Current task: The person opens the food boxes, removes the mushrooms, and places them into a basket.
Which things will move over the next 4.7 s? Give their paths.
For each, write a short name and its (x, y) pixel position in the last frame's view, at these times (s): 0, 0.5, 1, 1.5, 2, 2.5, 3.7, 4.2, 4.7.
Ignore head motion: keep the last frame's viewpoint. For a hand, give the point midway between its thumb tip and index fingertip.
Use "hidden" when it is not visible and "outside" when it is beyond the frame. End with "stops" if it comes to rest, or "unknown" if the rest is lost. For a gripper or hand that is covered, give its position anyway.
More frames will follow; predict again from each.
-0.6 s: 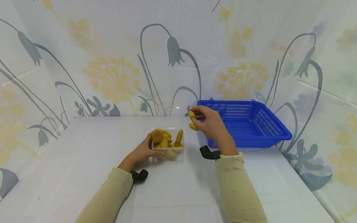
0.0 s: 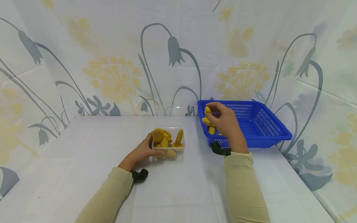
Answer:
yellow mushroom with slim stem: (208, 116) (216, 116) (225, 119) (230, 125) (234, 126) (230, 131) (226, 131) stops
right hand: (207, 110) (216, 111) (224, 113) (228, 119) (233, 122) (234, 126) (218, 121) (207, 120) (194, 121)

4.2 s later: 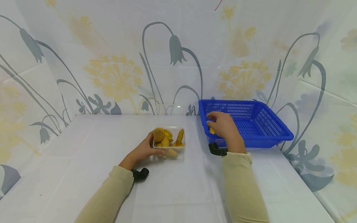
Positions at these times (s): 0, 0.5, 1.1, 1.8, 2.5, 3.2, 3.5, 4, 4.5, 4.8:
large yellow mushroom with brownish cap: (159, 134) (159, 134) (159, 134) (159, 134) (159, 134) (158, 135) (158, 135) (158, 135) (161, 132) (165, 129)
right hand: (208, 120) (195, 121) (182, 124) (172, 127) (161, 131) (157, 135) (157, 135) (157, 134) (159, 131) (164, 127)

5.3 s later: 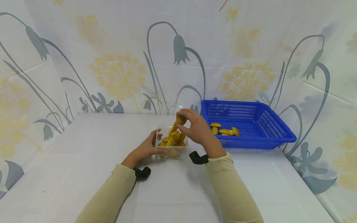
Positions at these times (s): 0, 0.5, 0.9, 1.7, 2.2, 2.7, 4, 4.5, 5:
large yellow mushroom with brownish cap: (178, 123) (191, 118) (204, 116) (226, 119) (233, 125) (237, 129) hidden hidden hidden
right hand: (178, 120) (193, 115) (206, 111) (229, 113) (236, 119) (235, 126) (231, 127) (221, 123) (212, 122)

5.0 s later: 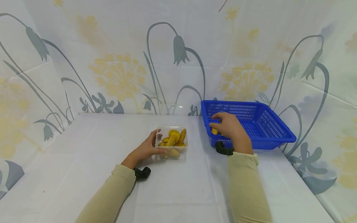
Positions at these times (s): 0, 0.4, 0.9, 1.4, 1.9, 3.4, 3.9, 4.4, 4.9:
yellow mushroom with round cap and thick stem: (173, 137) (173, 137) (173, 137) (173, 137) (173, 137) (174, 138) (174, 135) (183, 126) (208, 116)
right hand: (212, 122) (204, 120) (192, 123) (182, 129) (176, 133) (174, 141) (176, 136) (185, 128) (209, 119)

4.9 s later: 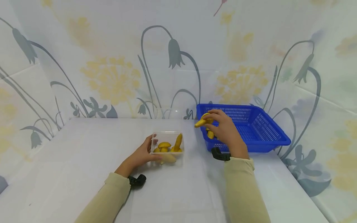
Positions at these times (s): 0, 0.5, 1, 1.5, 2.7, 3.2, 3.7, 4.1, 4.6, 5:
yellow mushroom with round cap and thick stem: (205, 120) (224, 122) (237, 125) (241, 130) hidden (255, 135) stops
right hand: (205, 122) (224, 122) (236, 125) (241, 129) (239, 129) (224, 127) (208, 127) (196, 129) (183, 135) (175, 141)

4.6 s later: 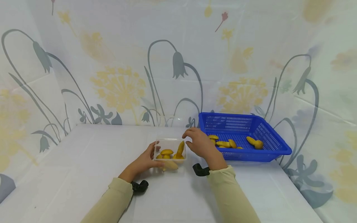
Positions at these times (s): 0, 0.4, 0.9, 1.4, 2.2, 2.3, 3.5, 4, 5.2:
yellow mushroom with long tapered stem: (180, 151) (180, 151) (179, 154) (178, 154) (175, 153) (175, 153) (179, 154) (179, 153) (196, 136)
right hand: (186, 141) (178, 147) (179, 152) (180, 154) (179, 152) (179, 151) (180, 150) (181, 151) (200, 134)

